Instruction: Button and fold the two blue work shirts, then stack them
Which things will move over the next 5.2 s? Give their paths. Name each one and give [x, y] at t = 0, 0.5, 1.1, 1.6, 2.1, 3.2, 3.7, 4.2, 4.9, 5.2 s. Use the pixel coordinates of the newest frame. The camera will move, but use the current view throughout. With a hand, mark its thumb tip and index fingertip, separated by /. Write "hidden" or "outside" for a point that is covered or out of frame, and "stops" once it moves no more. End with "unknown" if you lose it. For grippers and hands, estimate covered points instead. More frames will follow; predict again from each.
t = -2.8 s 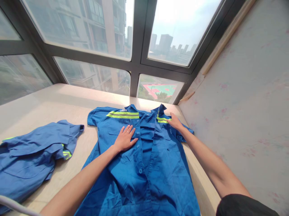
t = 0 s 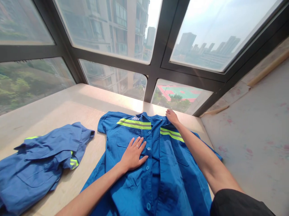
blue work shirt with yellow reflective stripes: [154, 163] [153, 163] [153, 164] [153, 161] [147, 159] [150, 165] [152, 171] [152, 176] [154, 159] [155, 164]
left hand: [147, 157]/[147, 143] [147, 157]/[147, 143] [148, 156]/[147, 143] [147, 156]/[146, 142] [143, 153]/[144, 140] [143, 154]/[143, 144] outside/[151, 206] outside/[144, 215] [145, 202]/[144, 177] outside/[154, 197]
right hand: [168, 115]/[166, 110] [171, 132]/[166, 121] [164, 130]/[162, 120] [196, 140]/[195, 130] [206, 136]/[206, 133] [191, 151]/[190, 142] [153, 207]/[151, 187] [157, 200]/[154, 181] [158, 182]/[153, 166] outside/[155, 195]

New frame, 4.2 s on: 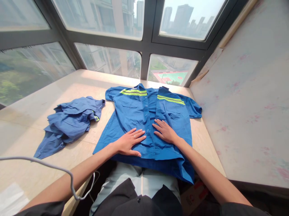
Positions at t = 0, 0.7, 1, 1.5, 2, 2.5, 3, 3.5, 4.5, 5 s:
blue work shirt with yellow reflective stripes: [150, 120] [151, 111] [152, 112] [151, 112] [151, 112] [151, 112] [151, 113] [151, 113] [148, 114] [147, 114]
left hand: [140, 155]/[147, 137] [147, 133]/[145, 124] [152, 141]/[152, 131] [148, 136]/[151, 135] [147, 138]/[151, 137] [149, 138]/[151, 131] [147, 146]/[147, 149] [148, 147]/[150, 146] [147, 140]/[146, 141] [147, 142]/[145, 141]
right hand: [155, 133]/[152, 125] [154, 124]/[151, 116] [154, 143]/[153, 128] [158, 136]/[154, 136] [163, 132]/[162, 131] [166, 134]/[161, 130] [167, 132]/[163, 130] [168, 132]/[165, 130] [154, 138]/[150, 139] [157, 138]/[153, 136]

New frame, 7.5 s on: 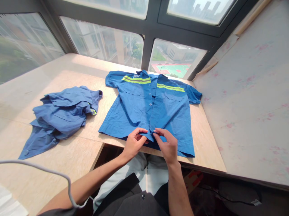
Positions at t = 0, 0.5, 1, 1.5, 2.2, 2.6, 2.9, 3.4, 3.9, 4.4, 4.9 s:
left hand: [147, 137]/[147, 133] [149, 137]/[147, 131] [150, 133]/[148, 125] [151, 133]/[149, 124] [151, 132]/[145, 122] [152, 132]/[145, 123] [152, 132]/[145, 124] [151, 132]/[146, 121] [140, 139]/[142, 128] [132, 141]/[136, 124] [122, 139]/[123, 124]
right hand: [156, 134]/[155, 130] [154, 134]/[153, 130] [153, 134]/[153, 129] [156, 131]/[153, 131] [155, 131]/[153, 131] [156, 130]/[154, 130] [157, 130]/[154, 129] [155, 132]/[154, 130] [155, 138]/[155, 132] [173, 145]/[177, 132] [182, 154]/[182, 141]

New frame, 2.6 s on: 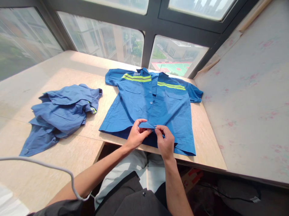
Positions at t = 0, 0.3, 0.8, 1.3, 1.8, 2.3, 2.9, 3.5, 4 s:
left hand: [153, 130]/[146, 122] [153, 131]/[146, 122] [152, 131]/[147, 120] [141, 137]/[143, 126] [133, 139]/[137, 122] [123, 137]/[123, 123] [112, 134]/[113, 125] [112, 123]/[105, 120] [107, 123]/[105, 126]
right hand: [157, 129]/[155, 129] [158, 128]/[155, 128] [156, 131]/[155, 129] [156, 137]/[156, 131] [174, 144]/[178, 131] [183, 152]/[183, 139] [193, 151]/[189, 152] [195, 155]/[193, 154] [163, 139]/[160, 137]

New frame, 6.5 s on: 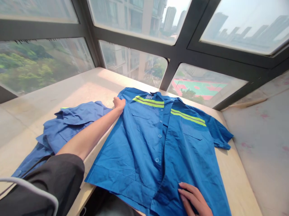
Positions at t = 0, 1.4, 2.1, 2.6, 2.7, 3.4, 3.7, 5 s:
left hand: [124, 101]/[119, 98] [161, 148]/[160, 140] [158, 165]/[157, 161] [158, 161]/[159, 164] [159, 161]/[160, 164] [159, 164]/[162, 161] stops
right hand: [183, 198]/[178, 191] [172, 133]/[167, 133] [167, 165]/[163, 164] [167, 168]/[161, 166] [167, 169]/[162, 166] [167, 171]/[162, 168] [167, 170]/[162, 169] [164, 164]/[161, 164]

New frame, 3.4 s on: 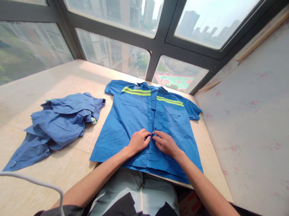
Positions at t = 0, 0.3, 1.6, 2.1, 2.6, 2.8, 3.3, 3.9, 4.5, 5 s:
right hand: [156, 140]/[152, 139] [156, 140]/[152, 140] [153, 136]/[151, 137] [154, 134]/[153, 136] [155, 135]/[151, 133] [155, 135]/[150, 132] [155, 135]/[150, 133] [153, 135]/[150, 135] [154, 135]/[151, 135] [154, 134]/[151, 133]

